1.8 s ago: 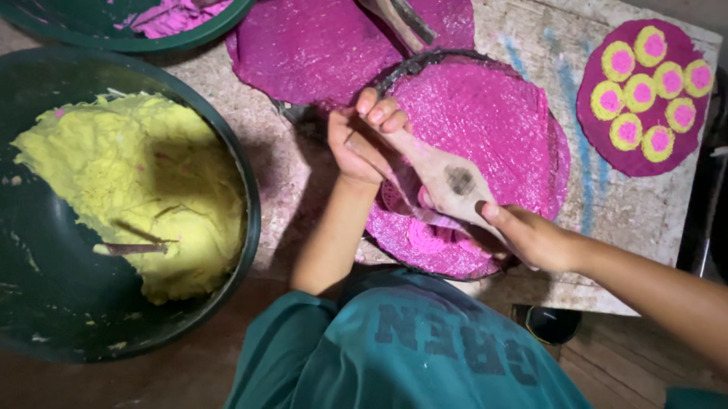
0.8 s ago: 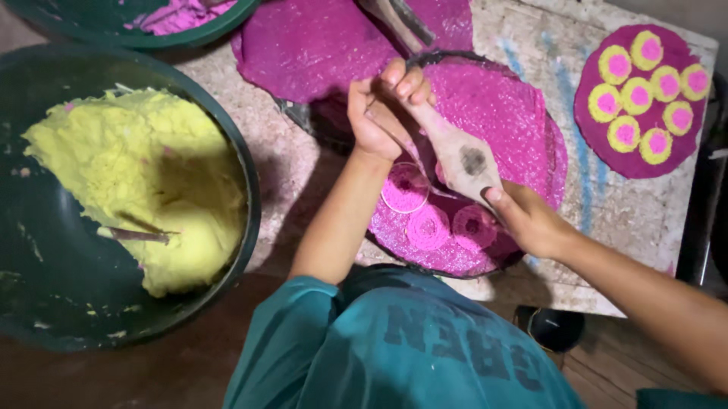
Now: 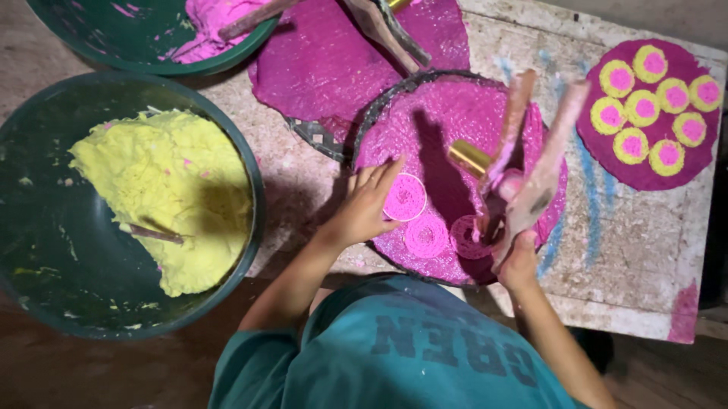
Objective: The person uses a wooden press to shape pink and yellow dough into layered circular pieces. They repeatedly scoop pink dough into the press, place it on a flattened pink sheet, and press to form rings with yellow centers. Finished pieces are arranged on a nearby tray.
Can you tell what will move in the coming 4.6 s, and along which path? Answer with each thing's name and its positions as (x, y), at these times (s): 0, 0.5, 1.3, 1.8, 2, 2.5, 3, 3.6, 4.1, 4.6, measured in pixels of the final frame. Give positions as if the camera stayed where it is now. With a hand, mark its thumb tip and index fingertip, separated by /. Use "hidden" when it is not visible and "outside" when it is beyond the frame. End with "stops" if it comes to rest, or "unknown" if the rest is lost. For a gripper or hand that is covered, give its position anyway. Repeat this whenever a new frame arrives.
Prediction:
wooden press half with brass barrel: (489, 176) (528, 182) (500, 197) (487, 213) (487, 213) (496, 204) (427, 188) (415, 173) (400, 181) (431, 153)
wooden press half with white plunger: (535, 191) (570, 201) (525, 178) (506, 194) (506, 194) (540, 191) (468, 168) (441, 157) (424, 163) (453, 135)
thin white ring: (403, 197) (412, 153) (392, 180) stops
pink dough coil: (427, 236) (427, 236) (448, 248) hidden hidden hidden (459, 249) stops
pink dough coil: (403, 197) (403, 197) (412, 220) (418, 225) stops
left hand: (400, 224)/(400, 157) (408, 185)/(400, 114) (386, 172)/(355, 128) (468, 268)/(468, 267) (478, 276)/(448, 265) (458, 283)/(448, 170) (342, 85)/(375, 110) (323, 87)/(351, 109) (304, 88)/(335, 110) (349, 51)/(373, 78)
right hand: (534, 237)/(499, 204) (560, 247)/(530, 206) (516, 227)/(482, 249) (494, 229)/(462, 262) (500, 230)/(461, 260) (552, 231)/(473, 223) (504, 186)/(479, 206) (469, 174)/(473, 195) (452, 177)/(457, 206) (479, 152)/(485, 184)

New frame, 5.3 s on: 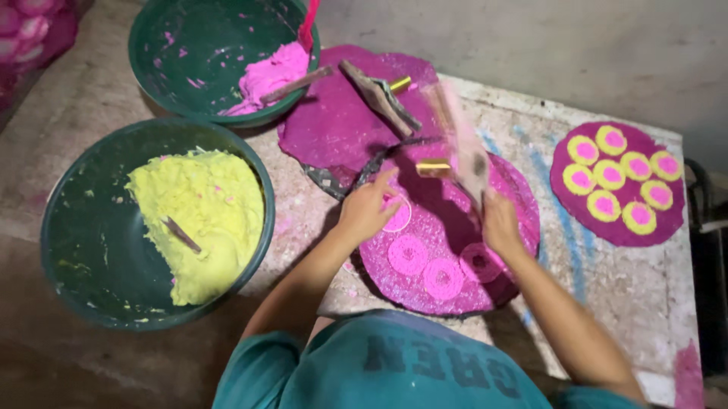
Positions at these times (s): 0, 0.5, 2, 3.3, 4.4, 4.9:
wooden press half with brass barrel: (453, 168) (551, 223) (250, 230) (282, 210) (233, 234) (180, 235)
wooden press half with white plunger: (474, 162) (572, 219) (438, 329) (341, 155) (248, 168) (198, 149)
thin white ring: (392, 212) (425, 193) (435, 195) stops
pink dough coil: (442, 278) (442, 278) (442, 278) (442, 278) (442, 278) (230, 217)
pink dough coil: (407, 254) (407, 254) (407, 254) (407, 254) (407, 254) (226, 217)
pink dough coil: (395, 214) (395, 214) (395, 214) hidden (328, 213) (112, 220)
left hand: (401, 205)/(390, 169) (437, 233)/(428, 163) (269, 229)/(285, 226) (302, 241)/(304, 234) (255, 220)/(219, 184) (180, 204)/(161, 166)
right hand: (491, 192)/(479, 215) (561, 262)/(514, 271) (476, 328)/(491, 306) (414, 204)/(412, 163) (330, 217)/(324, 197) (133, 229)/(108, 208)

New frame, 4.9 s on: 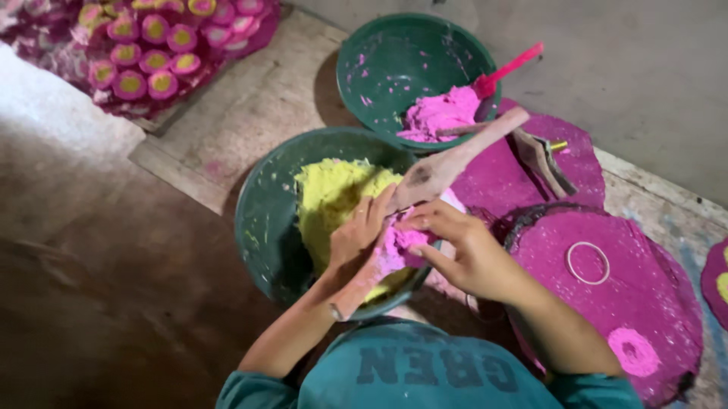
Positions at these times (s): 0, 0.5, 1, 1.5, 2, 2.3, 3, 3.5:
wooden press half with brass barrel: (387, 252) (255, 195) (259, 207) (289, 196) (280, 184) (288, 183) (316, 133) (326, 121)
wooden press half with white plunger: (427, 178) (256, 128) (274, 143) (325, 139) (312, 122) (323, 126) (344, 66) (341, 65)
flat wooden spatula: (464, 130) (464, 130) (464, 130) (499, 137) (455, 133) (485, 133) (429, 104) (428, 167)
pink dough coil: (409, 241) outside hidden hidden hidden hidden hidden hidden
pink dough coil: (409, 241) outside hidden hidden hidden hidden hidden hidden
pink dough coil: (409, 241) outside hidden hidden hidden hidden hidden hidden
left hand: (392, 223)/(387, 185) (285, 192)/(275, 175) (288, 207)/(286, 191) (311, 214)/(318, 204) (294, 200)/(311, 190) (301, 201)/(320, 189) (332, 153)/(344, 146) (343, 119)/(338, 109)
right hand: (418, 253)/(403, 229) outside (443, 134)/(436, 118) (445, 107)/(442, 104) (468, 131)/(466, 131) (498, 140)/(487, 126) (463, 114)/(446, 85) (449, 173)/(437, 161)

